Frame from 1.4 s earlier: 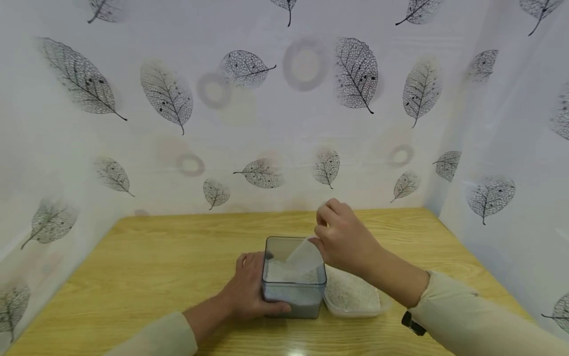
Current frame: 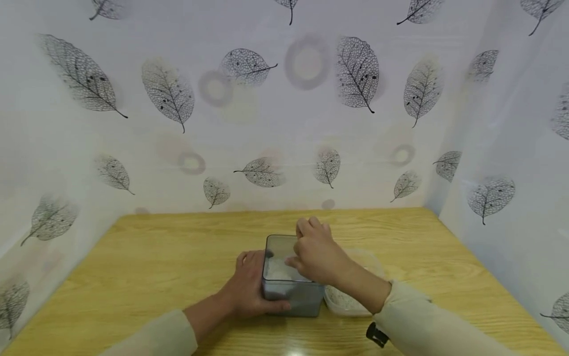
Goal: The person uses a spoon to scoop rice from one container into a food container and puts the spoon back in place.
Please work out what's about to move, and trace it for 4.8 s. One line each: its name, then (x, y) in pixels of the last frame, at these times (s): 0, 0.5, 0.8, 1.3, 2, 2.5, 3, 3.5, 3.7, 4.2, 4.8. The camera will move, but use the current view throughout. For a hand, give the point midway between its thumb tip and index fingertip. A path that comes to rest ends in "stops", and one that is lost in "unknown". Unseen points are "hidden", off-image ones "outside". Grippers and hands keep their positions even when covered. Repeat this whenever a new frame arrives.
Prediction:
translucent plastic scoop: (285, 266) (285, 266) (284, 265) (284, 266) (288, 263) (293, 257) (300, 248) (327, 236) (343, 237) (377, 252) (388, 254)
right hand: (294, 265) (296, 263) (296, 264) (297, 265) (301, 257) (313, 248) (323, 240) (350, 232) (365, 234) (398, 249) (408, 248)

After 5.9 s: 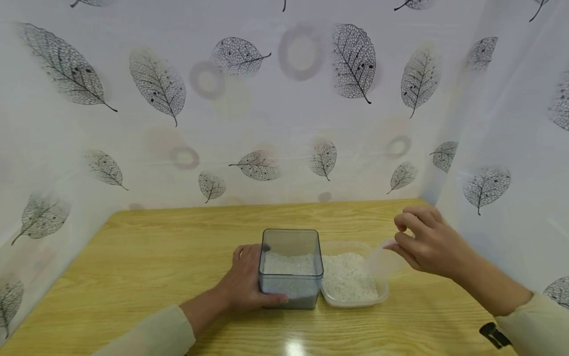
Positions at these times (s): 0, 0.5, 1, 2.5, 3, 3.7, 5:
translucent plastic scoop: (386, 260) (331, 228) (284, 249) (278, 262) stops
right hand: (398, 246) (350, 218) (290, 230) (277, 256) (277, 256) (278, 258) (283, 260)

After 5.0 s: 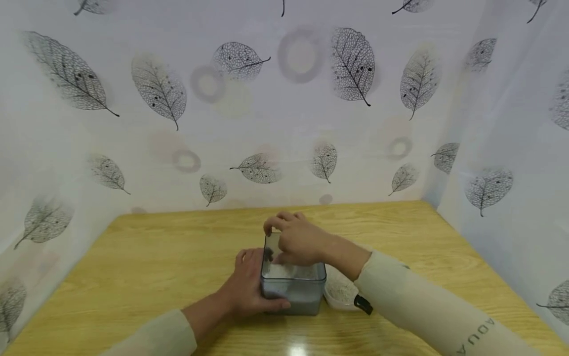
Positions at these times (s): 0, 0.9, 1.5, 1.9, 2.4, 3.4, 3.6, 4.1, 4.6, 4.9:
translucent plastic scoop: (281, 267) (286, 260) (292, 254) (301, 240) (328, 230) (368, 250) (372, 253) (388, 263) (378, 264) (370, 252)
right hand: (284, 262) (298, 249) (309, 241) (318, 230) (347, 222) (385, 244) (390, 245) (403, 253) (394, 253) (385, 235)

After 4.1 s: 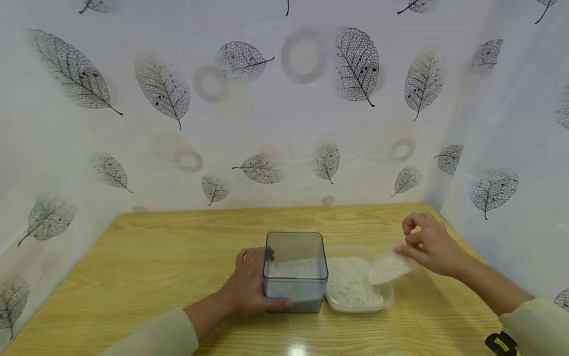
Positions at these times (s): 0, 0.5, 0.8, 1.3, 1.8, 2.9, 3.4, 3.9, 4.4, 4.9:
translucent plastic scoop: (391, 265) (381, 266) (373, 254) (323, 224) (295, 252) (282, 267) (288, 261) (290, 261) (296, 253) (313, 230)
right hand: (406, 255) (397, 255) (388, 237) (347, 214) (309, 235) (289, 265) (301, 255) (308, 253) (321, 244) (341, 225)

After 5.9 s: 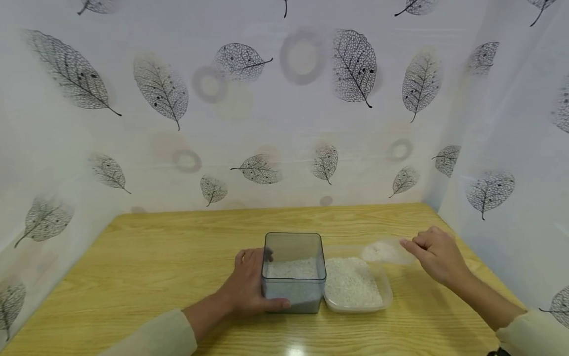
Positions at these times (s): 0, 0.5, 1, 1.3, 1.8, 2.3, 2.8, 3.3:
translucent plastic scoop: (388, 251) (394, 255) (400, 272) (389, 278) (352, 265) (372, 246) (340, 227) hidden
right hand: (414, 250) (421, 252) (424, 266) (408, 271) (372, 257) (387, 237) (362, 223) unknown

